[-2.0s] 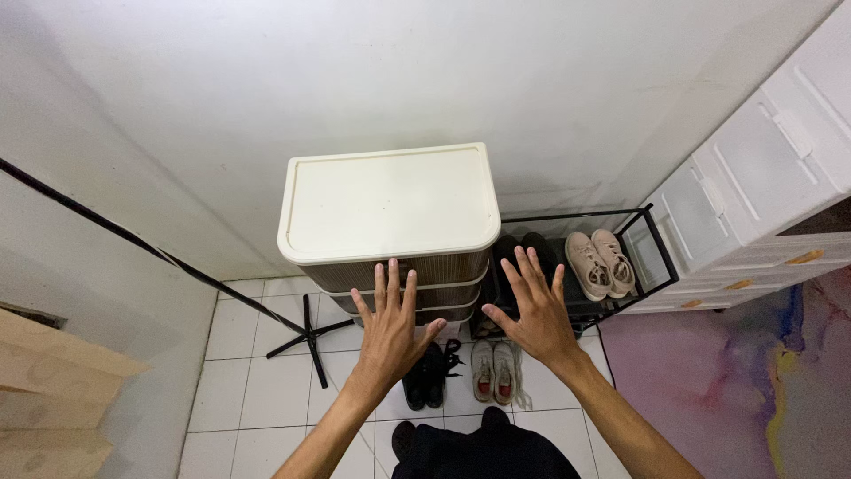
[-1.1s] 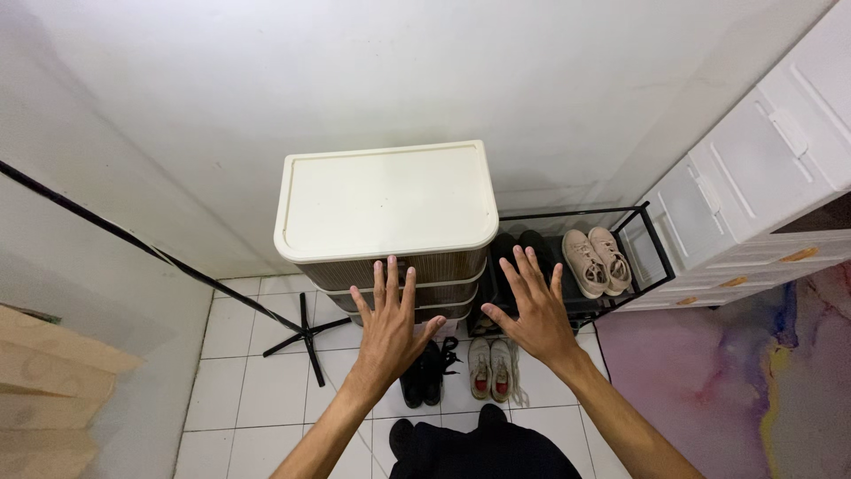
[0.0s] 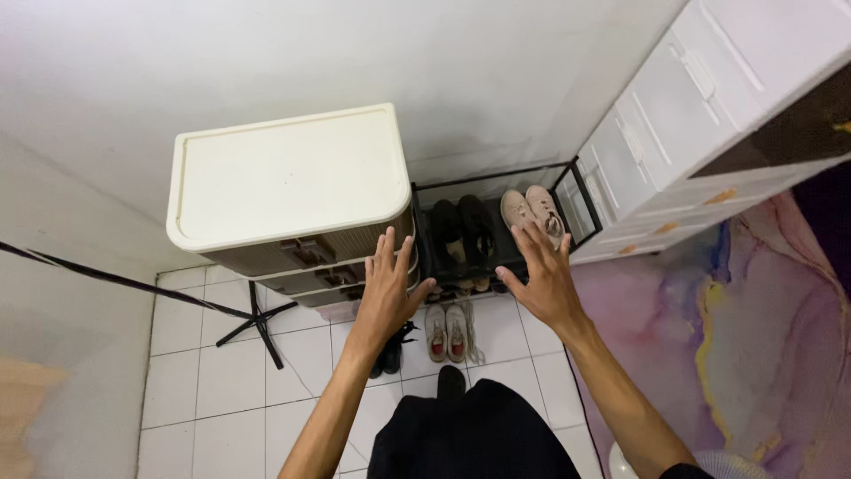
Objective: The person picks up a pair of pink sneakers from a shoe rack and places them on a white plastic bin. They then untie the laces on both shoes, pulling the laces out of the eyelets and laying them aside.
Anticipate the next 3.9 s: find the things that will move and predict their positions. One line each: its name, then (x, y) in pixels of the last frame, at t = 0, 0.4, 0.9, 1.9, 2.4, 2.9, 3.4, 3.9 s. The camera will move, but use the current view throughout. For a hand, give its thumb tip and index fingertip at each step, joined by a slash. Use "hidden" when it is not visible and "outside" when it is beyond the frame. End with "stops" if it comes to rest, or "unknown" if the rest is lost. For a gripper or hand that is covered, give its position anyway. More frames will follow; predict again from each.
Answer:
pink sneaker: (519, 216) (519, 216) (519, 216) (519, 216) (378, 228) (377, 225) (364, 225) (338, 182)
pink sneaker: (545, 214) (545, 214) (545, 214) (545, 214) (409, 217) (412, 214) (408, 218) (382, 171)
pink shoelace: (544, 209) (544, 209) (544, 209) (544, 209) (407, 208) (412, 204) (408, 209) (380, 163)
left hand: (433, 282)/(408, 239) (456, 290)/(430, 250) (440, 295)/(416, 264) (400, 273)/(385, 264) (386, 250)/(365, 246) (370, 248)/(359, 231) (355, 264)/(339, 232) (325, 222)/(309, 182)
right hand: (500, 272)/(516, 228) (519, 279)/(535, 236) (501, 276)/(516, 239) (446, 258)/(459, 239) (409, 239)/(429, 219) (413, 233)/(424, 222) (412, 261)/(425, 220) (382, 219)/(396, 171)

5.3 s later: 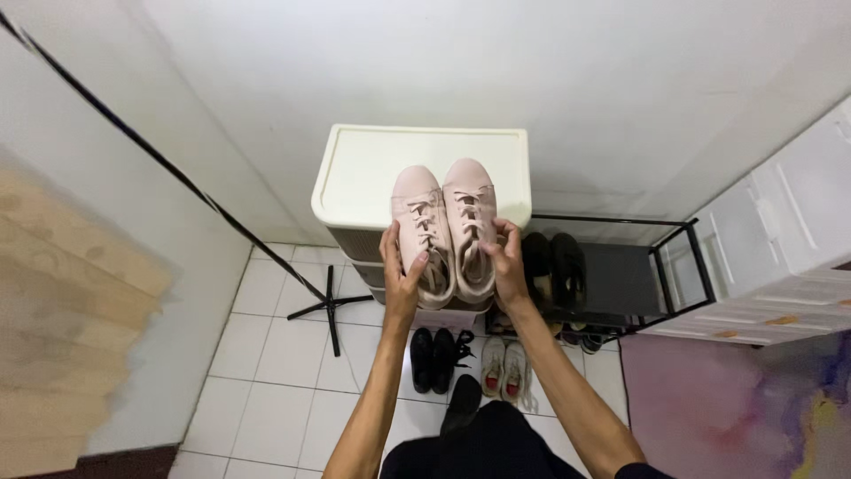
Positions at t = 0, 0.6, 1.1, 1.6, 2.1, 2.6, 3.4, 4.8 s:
pink sneaker: (422, 233) (393, 210) (374, 199) (360, 177) (320, 184) (303, 193) (294, 178) (294, 178)
pink sneaker: (471, 226) (444, 210) (433, 202) (426, 185) (438, 190) (425, 200) (424, 220) (426, 230)
pink shoelace: (469, 213) (441, 197) (430, 190) (424, 172) (437, 177) (424, 185) (424, 209) (425, 209)
left hand: (427, 253)/(397, 219) (402, 238)/(375, 200) (388, 232)/(365, 203) (384, 220)/(358, 190) (331, 232)/(316, 202) (312, 236)/(298, 207) (418, 242)/(403, 209) (421, 211)/(426, 215)
right hand: (481, 243)/(494, 217) (437, 225)/(463, 191) (439, 213)/(451, 182) (440, 194)/(442, 166) (361, 273)/(358, 232) (423, 218)/(425, 199) (446, 244)/(447, 210) (436, 223)/(436, 215)

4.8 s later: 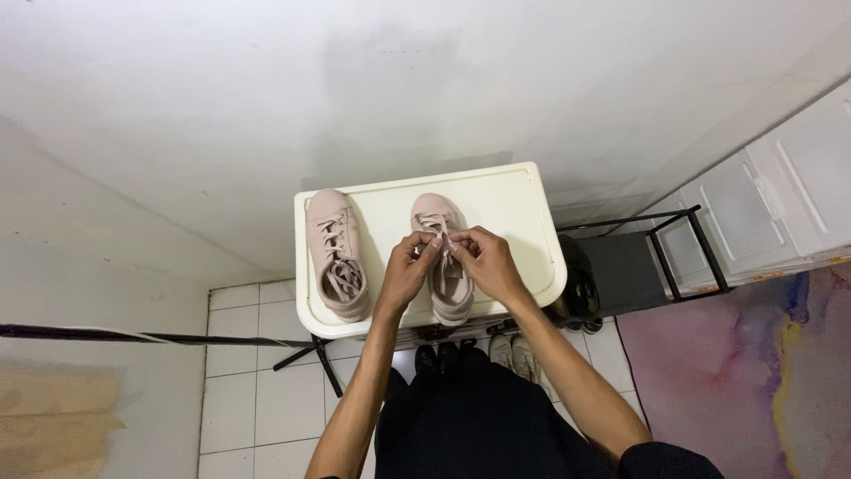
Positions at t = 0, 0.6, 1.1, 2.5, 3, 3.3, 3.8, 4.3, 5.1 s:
pink shoelace: (440, 238) (481, 201) (447, 239) (442, 236) (434, 237) (437, 238) (433, 236) (443, 243) (443, 238)
left hand: (438, 242)/(442, 245) (447, 262)/(444, 250) (439, 261)/(442, 248) (438, 242)/(437, 244) (353, 202)/(361, 214) (341, 208)/(353, 211) (446, 269)/(403, 222) (410, 264)/(405, 256) (417, 261)/(418, 247)
right hand: (452, 252)/(451, 244) (562, 141)/(558, 142) (453, 259)/(449, 244) (456, 252)/(456, 242) (482, 233)/(479, 227) (511, 229)/(508, 217) (448, 271)/(443, 240) (481, 258)/(481, 247) (466, 241)/(465, 234)

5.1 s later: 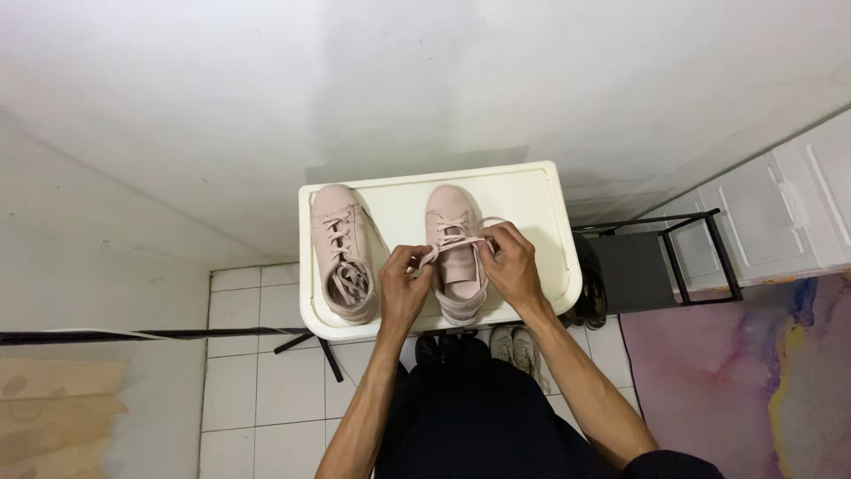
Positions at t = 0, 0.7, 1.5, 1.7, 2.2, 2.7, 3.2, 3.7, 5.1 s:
left hand: (426, 264)/(427, 250) (432, 267)/(445, 251) (372, 247)/(370, 244) (412, 243)/(376, 220) (444, 255)/(429, 235) (445, 258)/(444, 234) (446, 245)/(434, 238) (452, 246)/(450, 222) (445, 237)/(440, 237)
right hand: (478, 244)/(477, 237) (480, 261)/(469, 243) (455, 256)/(448, 243) (451, 247)/(449, 239) (452, 238)/(451, 233) (469, 256)/(471, 228) (477, 262)/(472, 254) (484, 220)/(477, 228) (485, 232)/(493, 200)

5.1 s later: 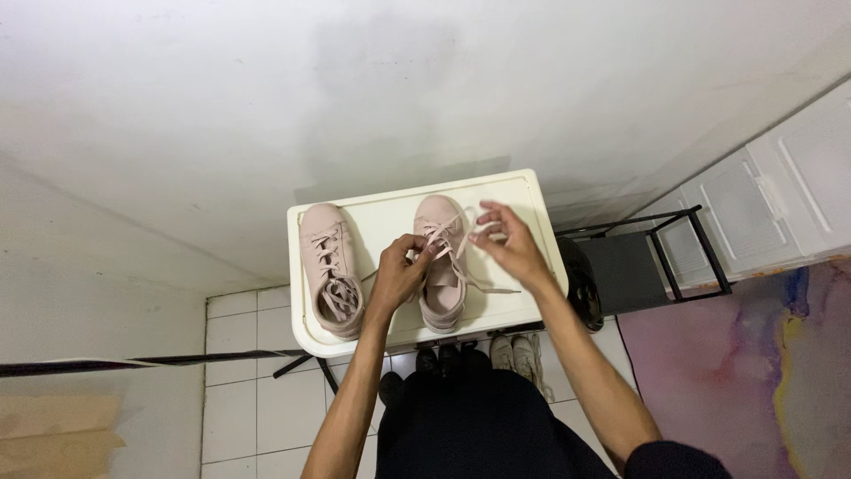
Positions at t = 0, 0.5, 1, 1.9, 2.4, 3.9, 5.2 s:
pink shoelace: (449, 243) (457, 243) (444, 241) (431, 246) (437, 248) (452, 236) (444, 240)
left hand: (434, 247)/(430, 247) (447, 272)/(452, 258) (443, 266)/(445, 255) (416, 255)/(419, 249) (421, 267)/(425, 256) (430, 270)/(426, 263) (435, 280)/(431, 266)
right hand: (472, 240)/(479, 209) (472, 251)/(472, 246) (464, 267)/(455, 253) (440, 271)/(437, 235) (447, 282)/(451, 268) (474, 222)/(470, 210) (446, 221)/(444, 222)

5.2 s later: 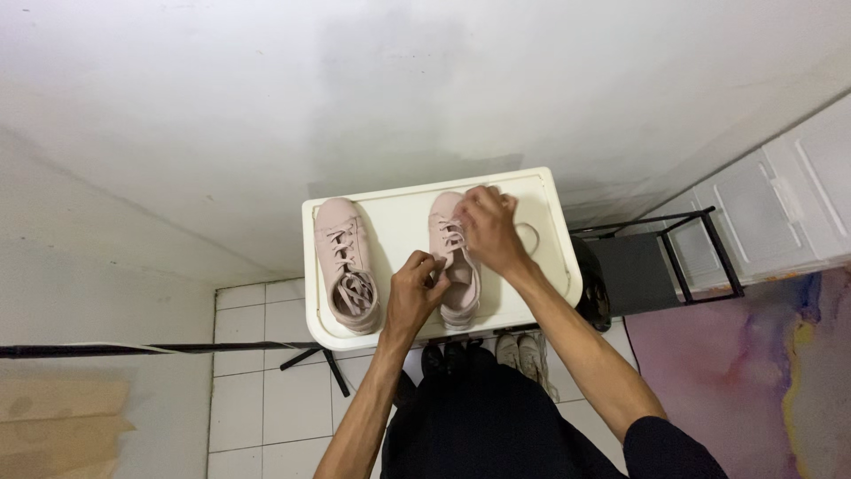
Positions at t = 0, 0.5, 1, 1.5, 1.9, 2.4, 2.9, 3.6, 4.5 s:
left hand: (448, 275)/(444, 262) (455, 255)/(452, 244) (364, 203)/(372, 212) (400, 229)/(349, 205) (449, 252)/(443, 239) (454, 236)/(451, 225) (465, 259)/(451, 257) stops
right hand: (459, 216)/(457, 217) (470, 254)/(470, 242) (471, 278)/(478, 258) (479, 248)/(478, 243) (457, 233)/(461, 236) (458, 232)/(459, 224) (458, 237)/(463, 227) (467, 251)/(459, 242) (472, 250)/(465, 244)

